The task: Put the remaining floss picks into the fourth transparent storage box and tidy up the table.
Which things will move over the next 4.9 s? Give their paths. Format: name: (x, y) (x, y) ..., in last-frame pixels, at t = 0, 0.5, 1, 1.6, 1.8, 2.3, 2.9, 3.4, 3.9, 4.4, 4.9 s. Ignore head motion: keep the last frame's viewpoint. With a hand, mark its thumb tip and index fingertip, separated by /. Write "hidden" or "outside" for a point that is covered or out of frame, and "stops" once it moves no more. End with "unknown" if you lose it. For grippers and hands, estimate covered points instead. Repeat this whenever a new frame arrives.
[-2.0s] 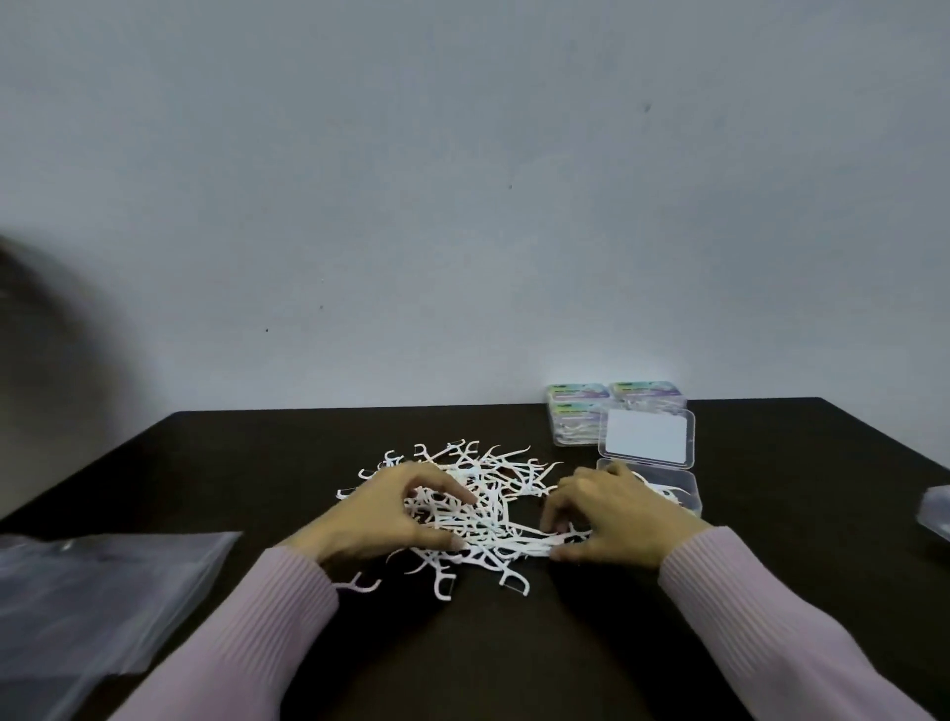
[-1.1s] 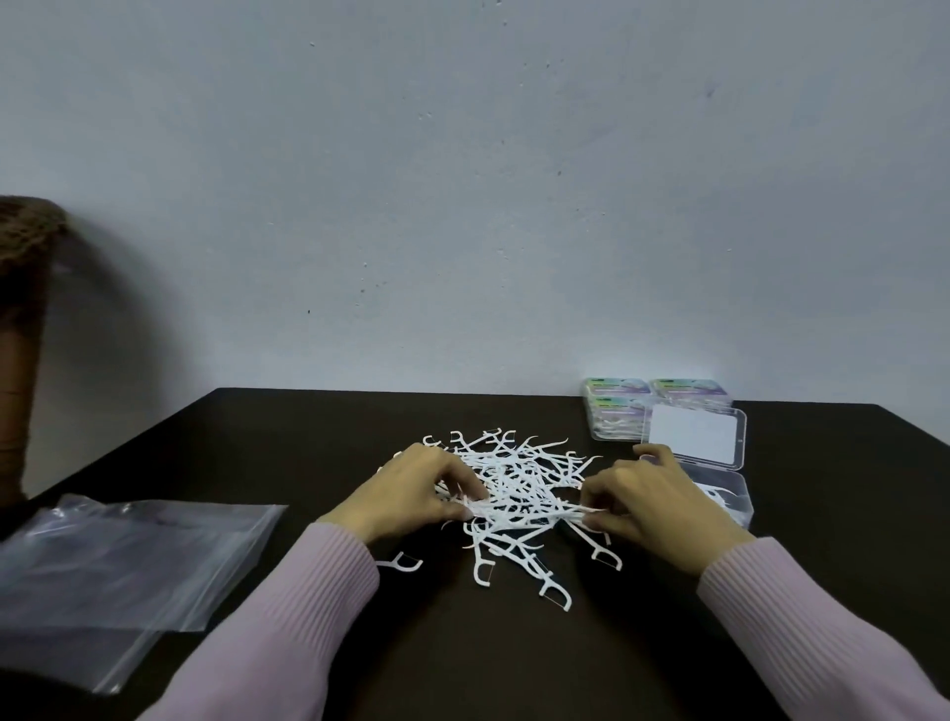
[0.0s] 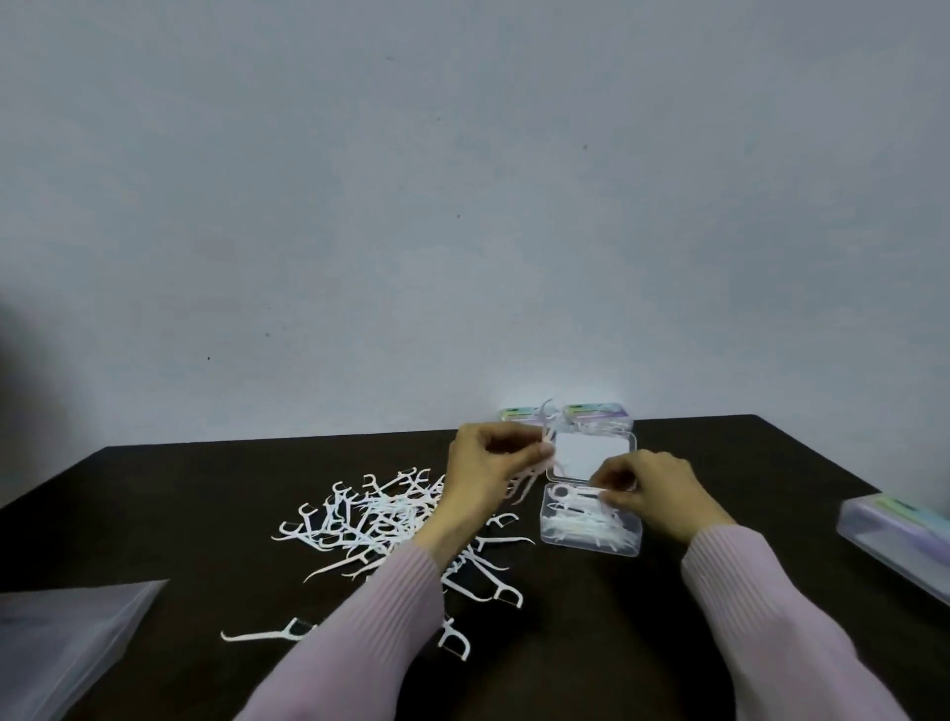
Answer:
bunch of white floss picks: (540, 446) (551, 450) (573, 445) (595, 479) (600, 485) (575, 499) (571, 498) (575, 485) (587, 498) (589, 507) (588, 509)
bunch of white floss picks: (582, 492) (604, 502) (604, 502) hidden hidden hidden hidden hidden hidden hidden hidden
left hand: (552, 451)/(550, 436) (561, 449)/(563, 440) (583, 467)/(574, 448) (593, 491)/(595, 464) (598, 496)/(597, 462) (549, 512)/(561, 480) (536, 491)/(554, 459) (528, 475)/(559, 453) (573, 503)/(577, 473) (575, 505)/(586, 485) (574, 500)/(585, 489)
right hand: (592, 494)/(582, 482) (603, 446)/(602, 455) (611, 473)/(634, 485) (620, 492)/(615, 479) (613, 491)/(606, 476) (597, 475)/(612, 469) (596, 489)/(581, 478) (605, 475)/(598, 468) (612, 482)/(602, 480) (598, 490)/(601, 495) (605, 496)/(595, 489)

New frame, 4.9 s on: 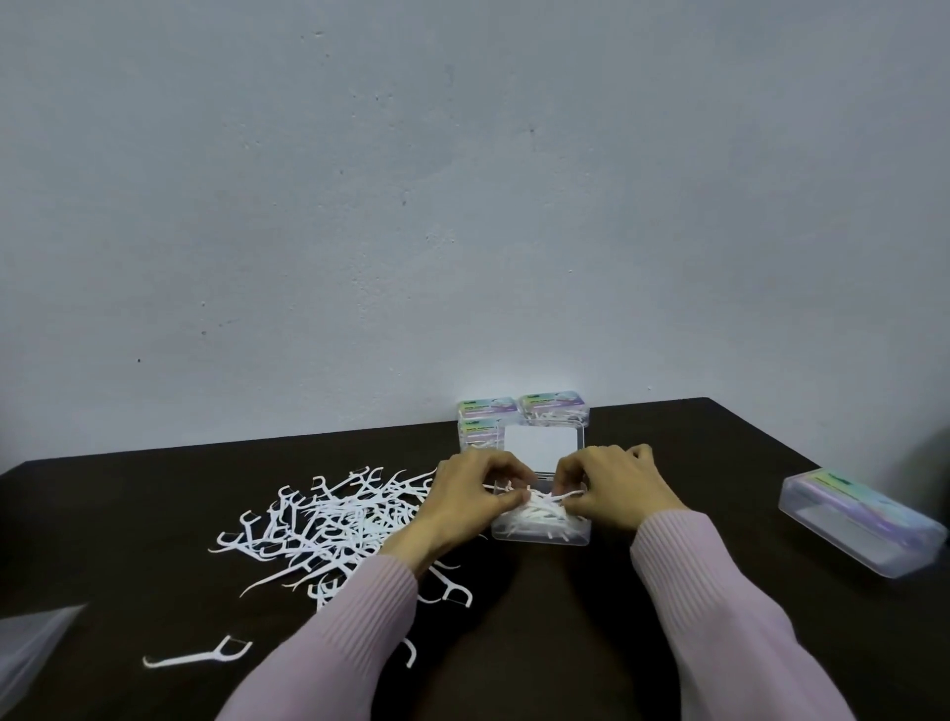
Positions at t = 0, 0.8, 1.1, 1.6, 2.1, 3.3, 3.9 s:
left hand: (527, 492)/(537, 481) (507, 496)/(529, 498) (506, 494)/(533, 496) (464, 483)/(489, 485) (316, 553)/(335, 537) (351, 565)/(359, 530) (352, 510)/(356, 495)
right hand: (557, 487)/(548, 480) (554, 472)/(551, 470) (550, 468)/(545, 470) (509, 479)/(514, 480) (414, 568)/(424, 513) (383, 563)/(393, 513) (423, 523)/(408, 488)

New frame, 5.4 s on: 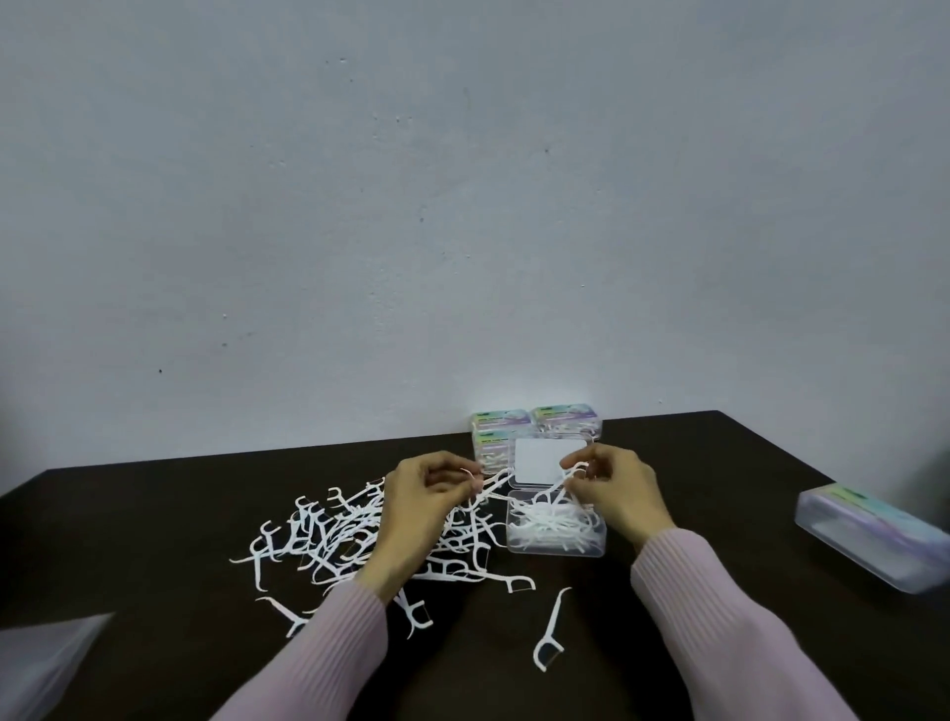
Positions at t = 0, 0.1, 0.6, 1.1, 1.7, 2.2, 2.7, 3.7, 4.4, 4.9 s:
bunch of white floss picks: (487, 485) (487, 482) (471, 466) (477, 470) (477, 473) (501, 454) (523, 450) (528, 457) (550, 459) (553, 490)
bunch of white floss picks: (564, 480) (565, 480) (551, 498) (548, 518) hidden hidden hidden hidden hidden hidden
left hand: (487, 482)/(487, 471) (484, 481)/(483, 471) (466, 464)/(460, 453) (470, 471)/(464, 458) (473, 472)/(465, 460) (496, 454)/(491, 443) (517, 457)/(509, 441) (524, 443)/(518, 426) (520, 475)/(512, 444) (536, 508)/(540, 474)
right hand: (566, 482)/(559, 463) (568, 477)/(564, 462) (561, 480)/(561, 473) (571, 500)/(568, 495) (523, 504)/(530, 507) (494, 502)/(510, 455) (537, 449)/(535, 445) (528, 489)/(525, 461) (587, 458)/(579, 450) (570, 486)/(556, 482)

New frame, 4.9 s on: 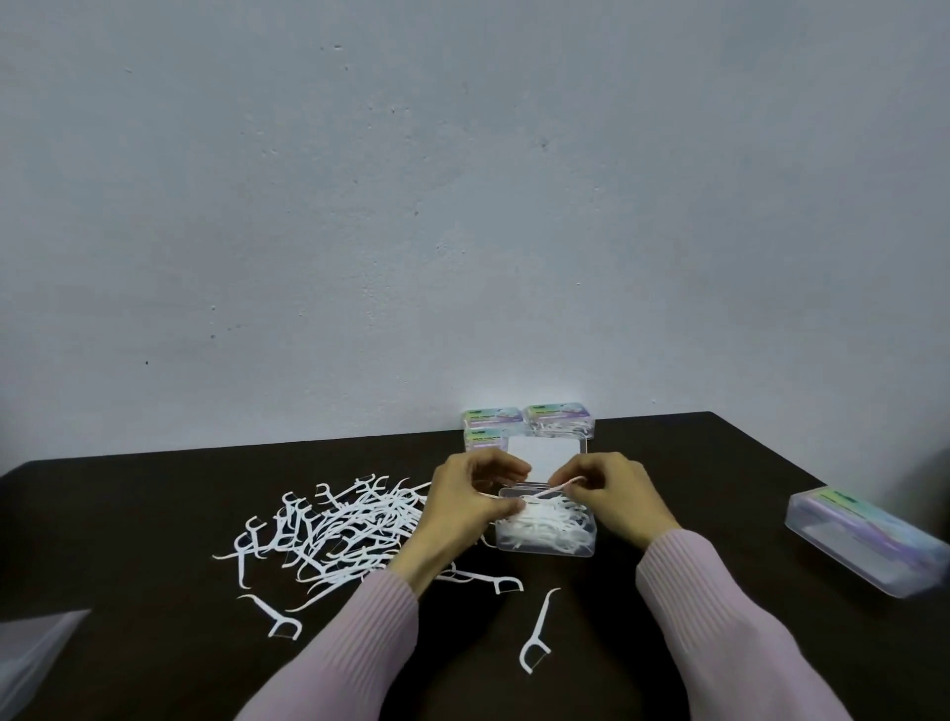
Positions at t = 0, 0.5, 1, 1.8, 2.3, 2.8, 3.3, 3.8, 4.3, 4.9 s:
pile of white floss picks: (347, 535) (347, 535) (347, 535) (347, 535) (347, 535) (347, 535) (328, 543) (335, 542) (353, 545) (373, 538)
bunch of white floss picks: (543, 489) (538, 504) (539, 513) hidden hidden hidden hidden hidden hidden hidden
bunch of white floss picks: hidden hidden hidden hidden hidden hidden hidden hidden (341, 531) (364, 525)
bunch of white floss picks: hidden hidden hidden hidden hidden hidden hidden hidden (413, 501) (431, 488)
white floss pick: (537, 632) (537, 632) (537, 632) (537, 632) (540, 626) (467, 596) hidden hidden hidden hidden
left hand: (526, 508)/(531, 473) (535, 502)/(535, 487) (506, 486)/(517, 471) (507, 492)/(521, 484) (384, 527)/(402, 522) (283, 612)/(313, 575) (339, 539)/(344, 514) (354, 552)/(348, 516) (363, 530)/(356, 500) (350, 539)/(345, 549)
right hand: (561, 486)/(547, 482) (564, 497)/(548, 490) (558, 494)/(552, 485) (526, 508)/(520, 506) (556, 614)/(513, 603) (469, 586)/(465, 582) (416, 528)/(413, 508) (398, 520)/(396, 504) (414, 498)/(410, 491) (436, 493)/(439, 484)

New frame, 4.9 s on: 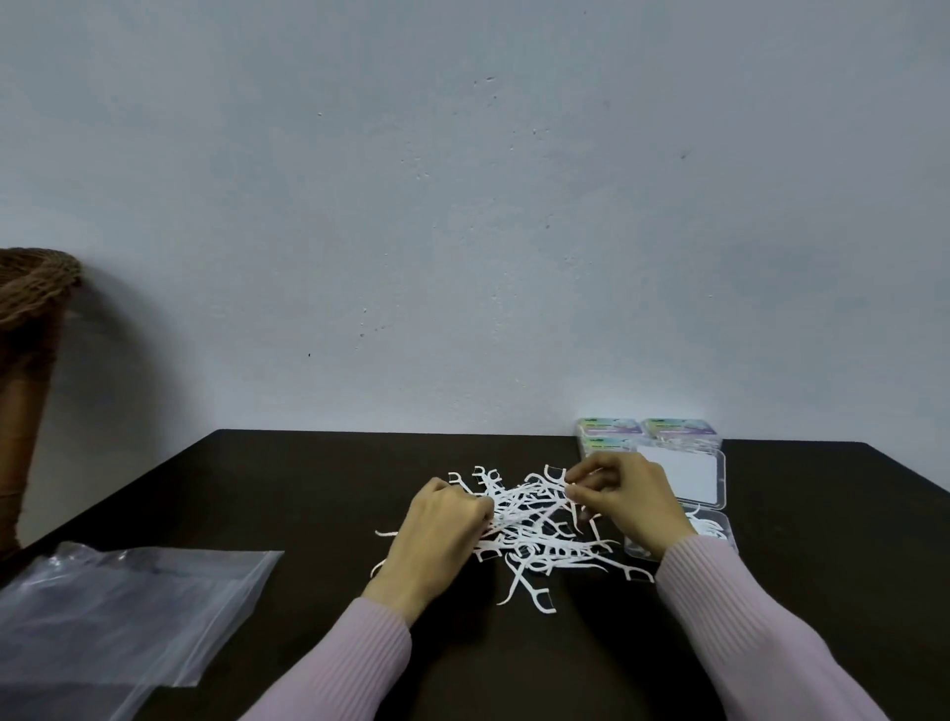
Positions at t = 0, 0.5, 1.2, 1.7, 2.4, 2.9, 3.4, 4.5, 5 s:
bunch of white floss picks: (496, 514) (503, 485) (638, 452) (650, 442) (658, 503) (677, 523) hidden hidden hidden
bunch of white floss picks: (561, 488) (623, 473) (672, 512) (679, 515) (685, 529) hidden hidden hidden hidden
white floss pick: hidden hidden hidden (807, 601) (807, 601) (798, 587) (788, 576) (718, 492) (667, 504)
left hand: (482, 525)/(479, 533) (500, 490)/(503, 480) (635, 460)/(634, 451) (647, 441)/(644, 433) (646, 499)/(658, 486) (634, 491)/(668, 490) (620, 489)/(648, 491) (668, 473)/(669, 465) (610, 477)/(629, 475)
right hand: (565, 493)/(568, 485) (633, 481)/(631, 466) (691, 509)/(680, 500) (703, 509)/(687, 495) (781, 536)/(756, 527) (793, 587)/(786, 573) (785, 573)/(783, 573) (705, 500)/(707, 493) (665, 497)/(660, 496)

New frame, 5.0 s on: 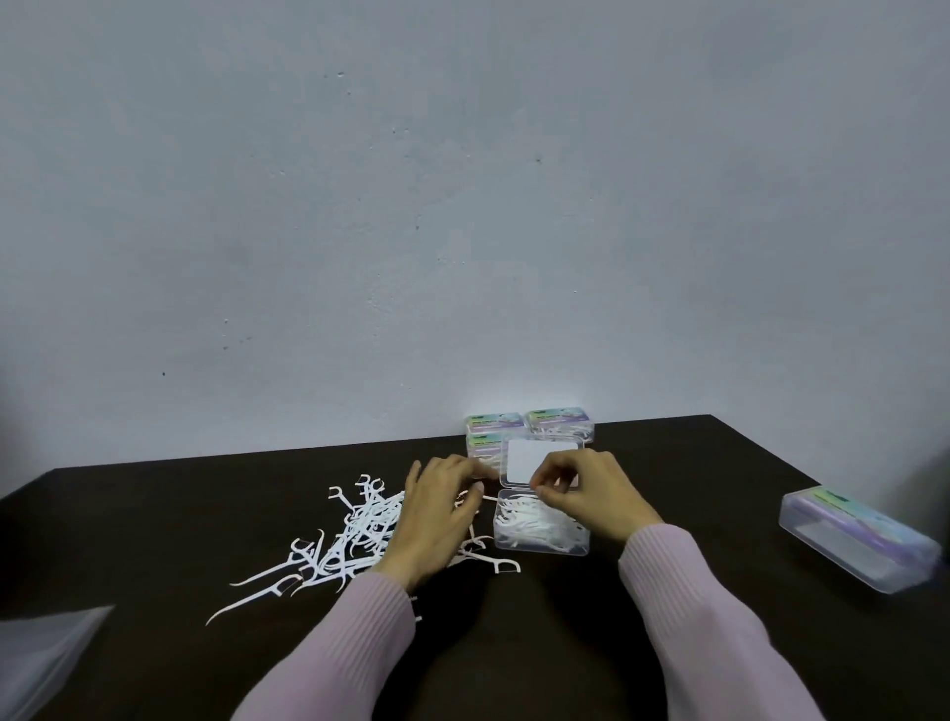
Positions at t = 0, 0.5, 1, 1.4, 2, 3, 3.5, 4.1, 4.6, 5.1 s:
bunch of white floss picks: hidden hidden hidden hidden (353, 529) (403, 446) (511, 465) (519, 477) (537, 507) (537, 507)
bunch of white floss picks: hidden hidden hidden hidden (399, 521) (531, 491) (584, 464) (604, 451) (554, 490) (553, 507)
left hand: (482, 474)/(500, 469) (363, 520)/(373, 502) (306, 585)/(324, 525) (325, 524)/(328, 509) (352, 526)/(348, 517) (396, 466)/(395, 455) (518, 463)/(516, 448) (531, 477)/(535, 465) (484, 457)/(498, 448) (504, 448)/(512, 446)
right hand: (533, 486)/(526, 487) (469, 539)/(468, 525) (426, 514)/(429, 496) (393, 508)/(372, 488) (387, 528)/(383, 512) (541, 493)/(537, 474) (574, 465)/(569, 449) (607, 439)/(612, 430) (555, 474)/(557, 467) (587, 447)/(567, 454)

